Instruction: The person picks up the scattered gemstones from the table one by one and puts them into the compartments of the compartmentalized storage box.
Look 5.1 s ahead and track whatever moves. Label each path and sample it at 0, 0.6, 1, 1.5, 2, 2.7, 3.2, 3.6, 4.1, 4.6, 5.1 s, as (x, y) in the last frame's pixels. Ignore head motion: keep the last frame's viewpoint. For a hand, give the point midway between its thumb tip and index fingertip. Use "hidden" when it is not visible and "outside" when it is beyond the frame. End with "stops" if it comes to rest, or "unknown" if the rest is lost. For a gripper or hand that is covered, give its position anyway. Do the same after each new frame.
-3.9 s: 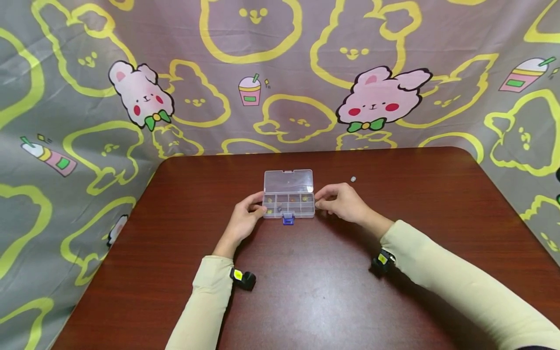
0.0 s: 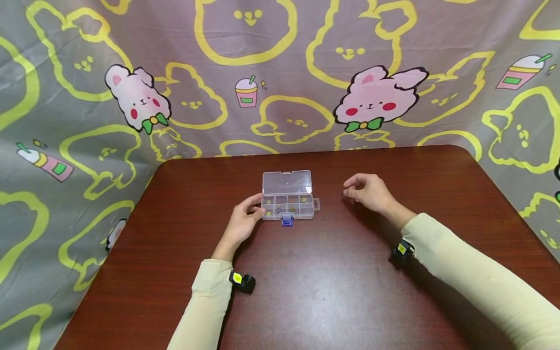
pale white round gemstone: (351, 179) (351, 179) (352, 179) (351, 179) (352, 179) (352, 179) (352, 180) (354, 181) (350, 184) (338, 191) (324, 198)
right hand: (346, 190) (353, 184) (354, 180) (352, 179) (351, 180) (351, 181) (352, 181) (353, 182) (350, 186) (338, 192) (323, 199)

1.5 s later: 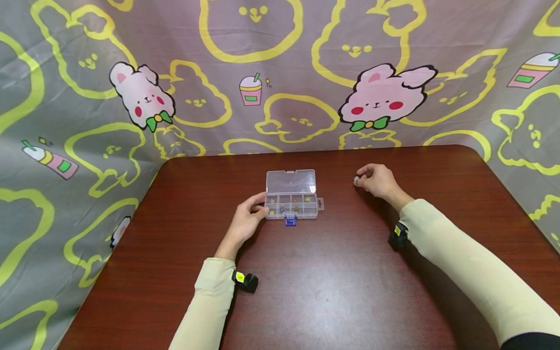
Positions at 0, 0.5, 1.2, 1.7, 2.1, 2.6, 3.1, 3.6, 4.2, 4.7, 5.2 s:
pale white round gemstone: (356, 179) (357, 179) (357, 179) (357, 180) (359, 181) (355, 184) (343, 191) (329, 199) (315, 206) (310, 206) (309, 208)
right hand: (357, 179) (356, 180) (356, 180) (357, 181) (358, 182) (355, 186) (342, 192) (327, 199) (314, 207) (309, 208) (309, 208)

